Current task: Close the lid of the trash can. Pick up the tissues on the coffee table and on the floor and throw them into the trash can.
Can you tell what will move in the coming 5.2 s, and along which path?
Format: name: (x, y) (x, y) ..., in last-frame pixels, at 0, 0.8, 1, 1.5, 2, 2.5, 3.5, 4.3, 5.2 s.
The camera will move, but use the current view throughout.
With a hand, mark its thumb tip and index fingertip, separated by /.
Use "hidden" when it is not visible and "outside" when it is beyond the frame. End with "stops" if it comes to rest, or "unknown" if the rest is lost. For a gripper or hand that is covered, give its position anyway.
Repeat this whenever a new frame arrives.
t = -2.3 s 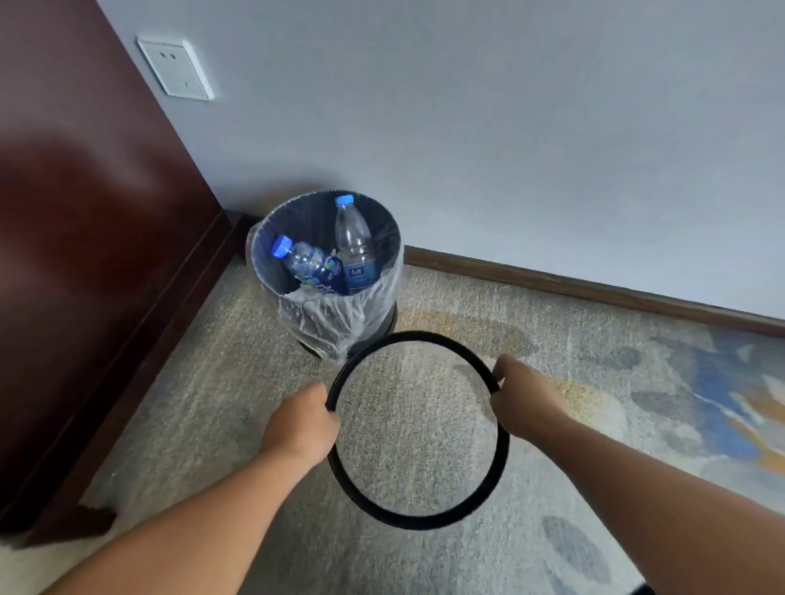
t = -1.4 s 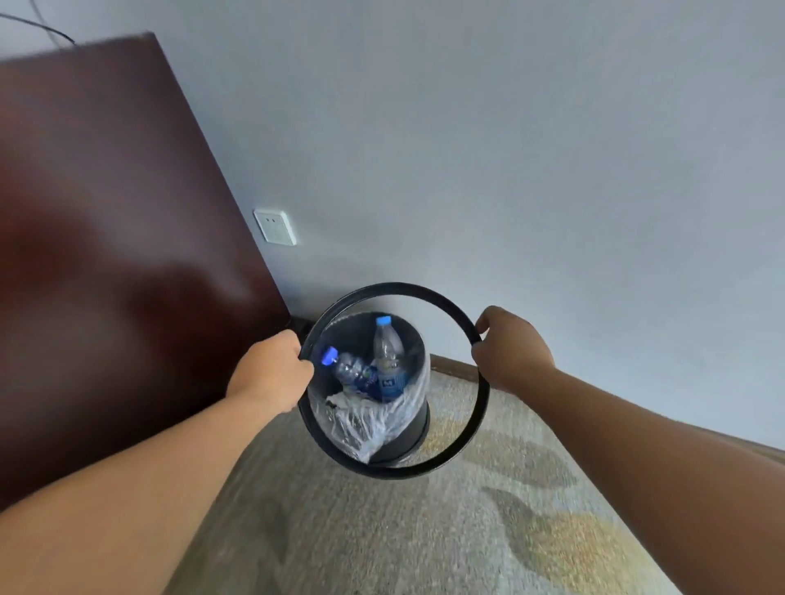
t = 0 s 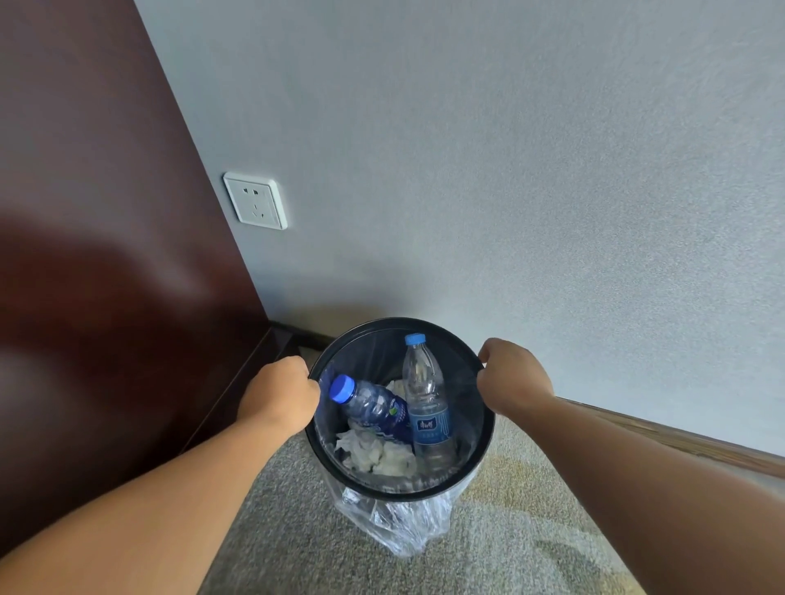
black ring lid of the trash can: (400, 409) (411, 320) (419, 314) (407, 396) (407, 412) (404, 408) (403, 409) (410, 406) (410, 406)
left hand: (303, 380)/(304, 390) (295, 280)/(316, 304) (300, 277)/(314, 306) (311, 393)/(310, 350) (322, 413)/(319, 365) (311, 412)/(319, 363) (313, 399)/(323, 370) unknown
right hand: (494, 372)/(483, 365) (521, 275)/(501, 307) (524, 274)/(518, 304) (500, 375)/(477, 359) (483, 383)/(468, 371) (478, 378)/(467, 379) (474, 370)/(473, 364) unknown

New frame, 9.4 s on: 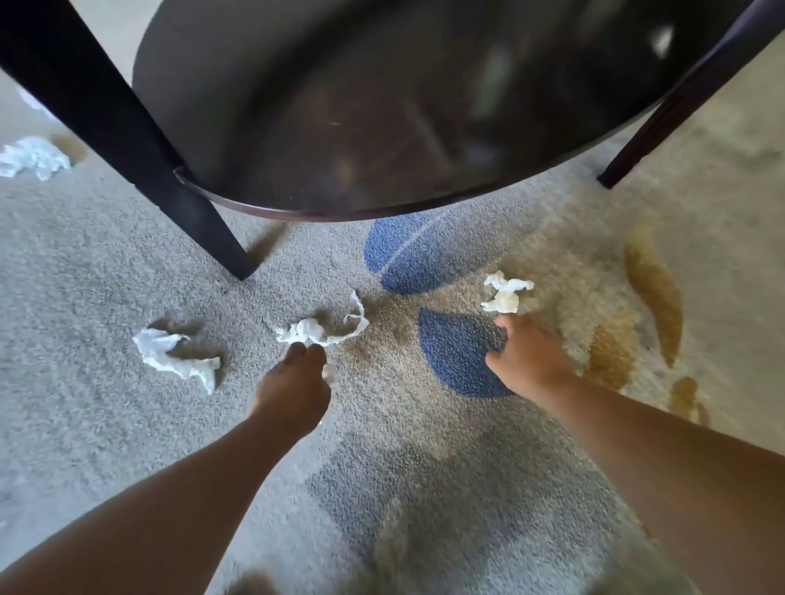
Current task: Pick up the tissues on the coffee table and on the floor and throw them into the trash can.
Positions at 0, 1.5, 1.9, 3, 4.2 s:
white tissue with a thin tail: (319, 329) (331, 329) (298, 331) (230, 359) hidden
crumpled white tissue: (328, 374) (339, 349) (281, 369) hidden hidden
small crumpled white tissue: (507, 293) (402, 304) (383, 305) (356, 306) hidden
left hand: (319, 375)/(320, 358) (323, 346)/(334, 309) (254, 338)/(263, 316) (199, 344)/(210, 357) unknown
right hand: (487, 350)/(500, 316) (406, 309)/(404, 297) (385, 309)/(383, 292) (357, 309)/(354, 295) unknown

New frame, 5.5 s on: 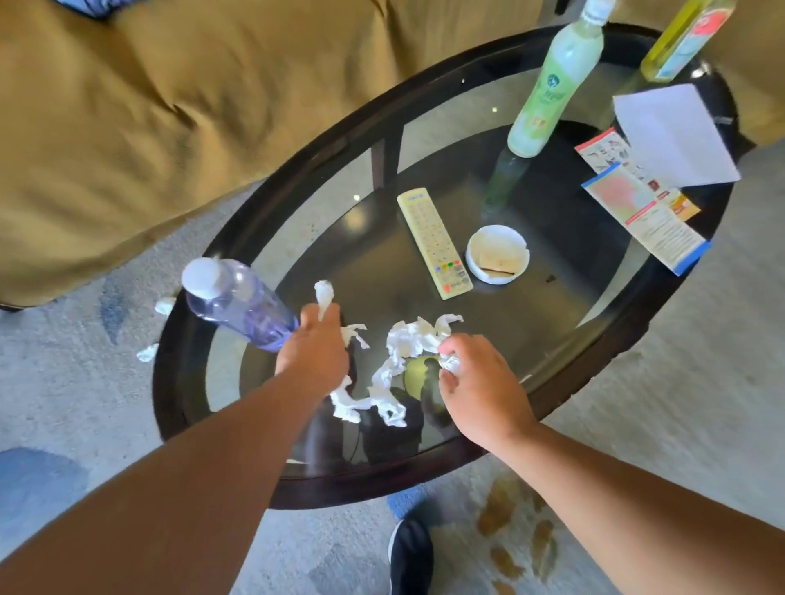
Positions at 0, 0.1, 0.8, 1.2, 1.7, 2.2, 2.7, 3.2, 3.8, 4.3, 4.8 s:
long crumpled white tissue: (352, 334) (355, 339) (301, 393) (306, 402) (278, 421) (231, 457) (226, 432) (265, 434) hidden hidden hidden
twisted white tissue: (324, 296) (310, 309) hidden hidden hidden hidden hidden hidden hidden hidden hidden
small twisted white tissue: (347, 402) (347, 402) (347, 402) (347, 402) (341, 407) (319, 455) (335, 414) (376, 386) hidden hidden hidden
left hand: (332, 341)/(335, 307) (330, 338)/(327, 320) (305, 391)/(306, 372) (305, 394)/(312, 384) (277, 413)/(281, 405) (227, 450)/(235, 438) (224, 428)/(231, 414) (288, 423)/(269, 425) unknown
right hand: (444, 369)/(439, 348) (450, 369)/(447, 347) (429, 345)/(429, 345) (373, 398)/(369, 372) (368, 384)/(335, 371) (341, 449)/(333, 435) (346, 391)/(337, 412) (388, 379)/(368, 370) unknown

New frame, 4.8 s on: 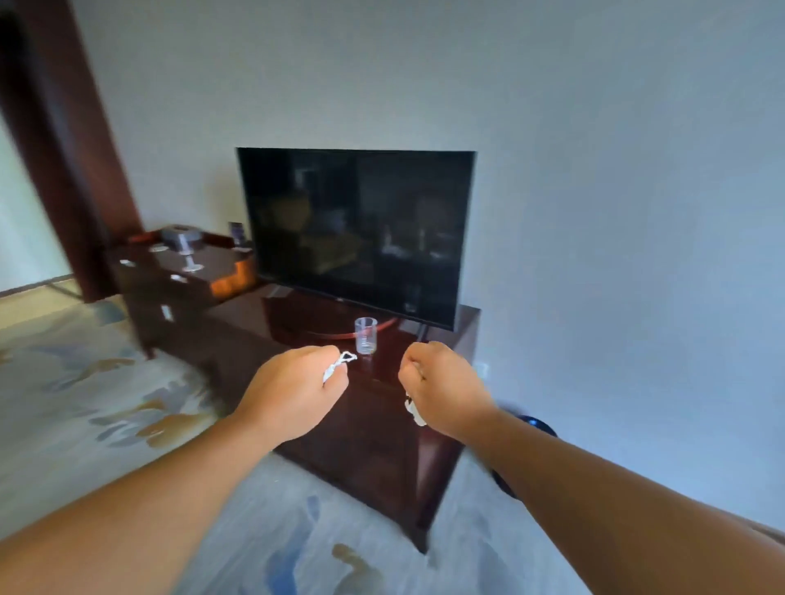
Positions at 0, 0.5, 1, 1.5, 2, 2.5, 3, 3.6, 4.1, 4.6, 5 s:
long crumpled white tissue: (337, 364) (508, 331) (548, 321) (543, 340) (523, 392) hidden hidden hidden hidden hidden hidden
small twisted white tissue: (415, 411) (561, 377) (582, 342) (568, 353) (548, 402) hidden hidden hidden hidden hidden hidden
left hand: (342, 358)/(316, 379) (509, 327)/(493, 337) (553, 318)/(546, 322) (543, 338)/(539, 344) (523, 390)/(521, 395) (533, 403)/(525, 408) (557, 330)/(547, 329) (571, 252)/(555, 243) (479, 294)/(449, 285) outside unknown
right hand: (409, 370)/(409, 382) (564, 343)/(559, 355) (584, 320)/(580, 328) (565, 341)/(562, 346) (547, 392)/(546, 399) (543, 406)/(543, 409) (570, 330)/(566, 331) (594, 254)/(587, 244) (490, 288)/(467, 275) outside unknown

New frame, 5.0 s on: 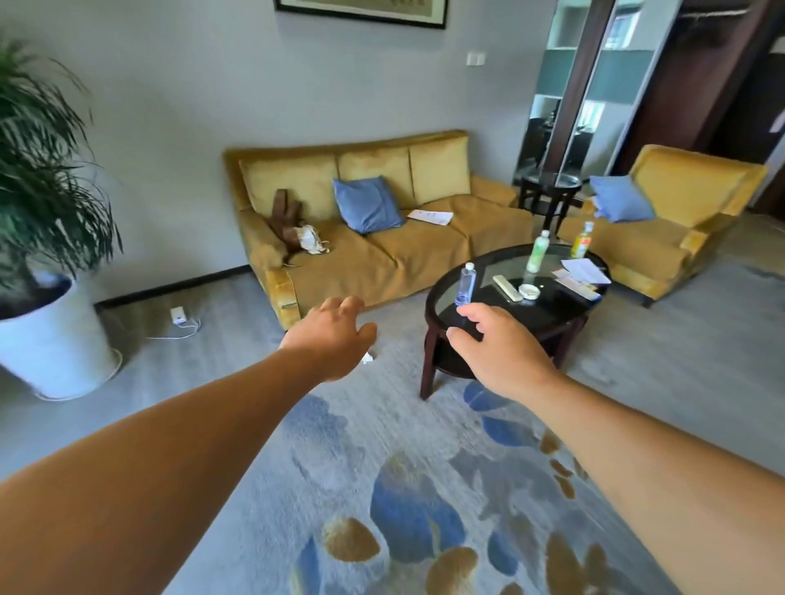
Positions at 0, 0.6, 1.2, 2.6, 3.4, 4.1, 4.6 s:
left hand: (372, 319)/(363, 300) (356, 230)/(347, 226) (339, 211)/(336, 207) (363, 333)/(367, 330) (366, 333)/(370, 336) (381, 252)/(383, 254) (395, 195)/(395, 198)
right hand: (449, 325)/(455, 304) (393, 233)/(397, 227) (364, 212)/(371, 211) (360, 334)/(367, 336) (366, 352)/(364, 350) (392, 258)/(392, 258) (407, 199)/(403, 200)

